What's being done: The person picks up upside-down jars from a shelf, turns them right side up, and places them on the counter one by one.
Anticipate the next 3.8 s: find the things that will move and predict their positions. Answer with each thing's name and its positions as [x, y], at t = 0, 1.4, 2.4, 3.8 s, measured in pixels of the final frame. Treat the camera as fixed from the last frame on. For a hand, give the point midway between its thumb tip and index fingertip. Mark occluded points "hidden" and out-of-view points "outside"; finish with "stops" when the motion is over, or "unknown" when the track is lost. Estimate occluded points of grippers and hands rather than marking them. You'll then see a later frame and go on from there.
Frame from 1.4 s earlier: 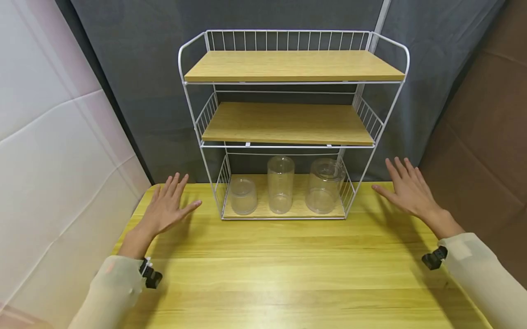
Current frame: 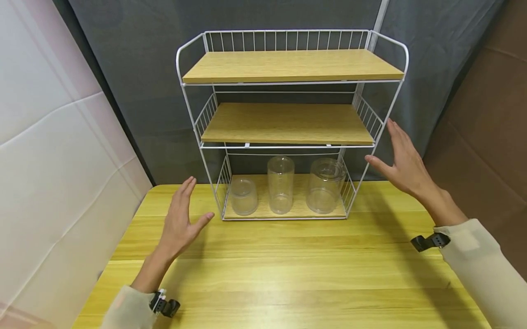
left hand: [195, 194] [237, 185] stops
right hand: [363, 139] [351, 131] [350, 132] [361, 140]

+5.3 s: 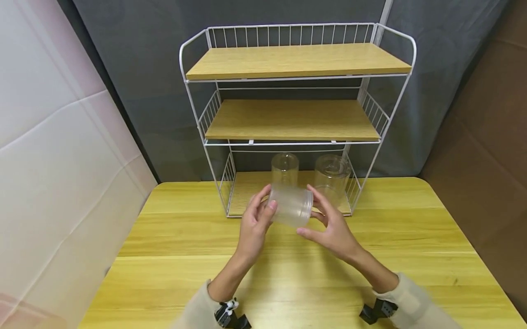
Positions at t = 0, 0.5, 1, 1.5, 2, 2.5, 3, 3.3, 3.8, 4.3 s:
short frosted plastic jar: [291, 206] [298, 206] [315, 207] [336, 217] [351, 222] [364, 225] [375, 223] [379, 223] stops
left hand: [261, 194] [271, 200] [266, 193] [217, 169] [187, 142] [197, 130] [208, 125] stops
right hand: [292, 206] [302, 205] [313, 200] [323, 210] [336, 215] [348, 217] [359, 216] [363, 216] [363, 217] [359, 213]

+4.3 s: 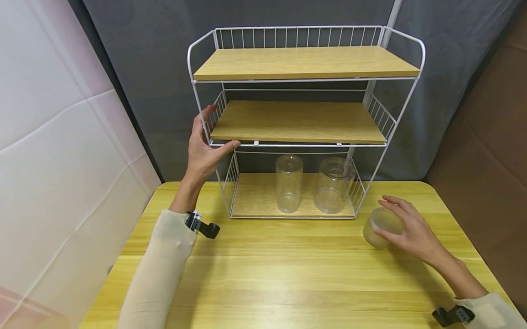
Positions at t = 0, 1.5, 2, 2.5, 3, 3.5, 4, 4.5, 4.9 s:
tall narrow clear jar: [289, 184] [289, 184] [289, 184] [288, 183] [290, 188] [296, 200] [307, 203] [318, 191] [320, 182]
left hand: [215, 125] [214, 126] [214, 126] [216, 127] [215, 126] [215, 125] [201, 131] [241, 171] [270, 193]
right hand: [363, 216] [284, 171] [278, 165] [274, 165] [276, 173] [284, 183] [299, 185] [326, 175] [341, 165]

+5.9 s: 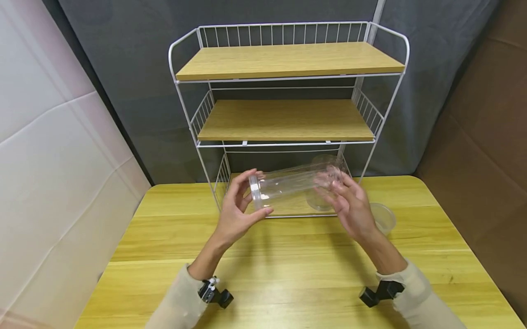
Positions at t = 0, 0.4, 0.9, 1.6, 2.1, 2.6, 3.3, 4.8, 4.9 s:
tall narrow clear jar: [295, 186] [286, 187] [267, 190] [230, 203] [214, 212] [208, 215] stops
left hand: [253, 190] [245, 181] [240, 181] [213, 189] [197, 196] [193, 199] [194, 202] [223, 188] [228, 189]
right hand: [318, 174] [307, 187] [317, 191] [369, 149] [363, 133] [355, 129] [351, 129] stops

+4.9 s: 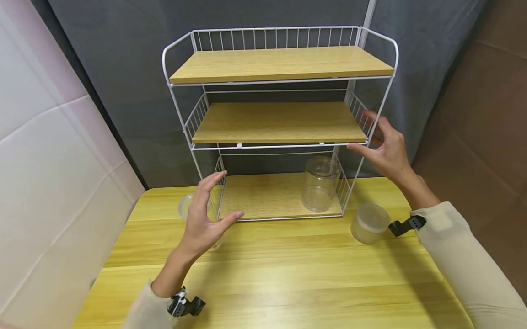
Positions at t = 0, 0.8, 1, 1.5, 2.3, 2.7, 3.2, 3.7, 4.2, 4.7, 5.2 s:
large wide clear jar: [319, 184] [319, 184] [319, 184] [319, 184] [319, 184] [319, 183] [320, 184] [318, 185] [307, 189] [298, 192] [297, 193]
left hand: [222, 191] [263, 187] [271, 181] [288, 172] [305, 169] [308, 169] [309, 171] [307, 172] [294, 176] [281, 179] [272, 179]
right hand: [343, 132] [344, 132] [343, 132] [344, 131] [344, 131] [344, 131] [344, 132] [344, 132] [344, 132] [350, 138] [338, 173]

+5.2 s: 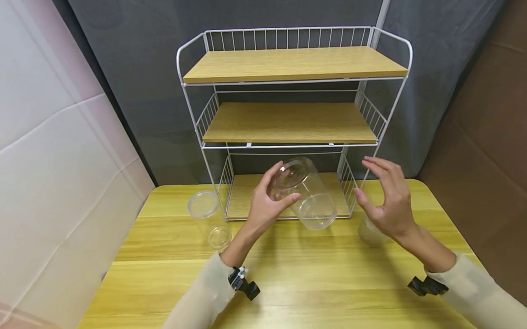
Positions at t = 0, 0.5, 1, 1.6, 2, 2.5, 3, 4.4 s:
large wide clear jar: [305, 193] [305, 189] [306, 189] [302, 188] [303, 192] [302, 211] [298, 222] [293, 227]
left hand: [280, 178] [266, 176] [261, 178] [262, 190] [266, 201] [275, 218] [274, 227] [262, 214]
right hand: [347, 174] [322, 200] [322, 199] [323, 186] [310, 186] [293, 203] [286, 214] [299, 212]

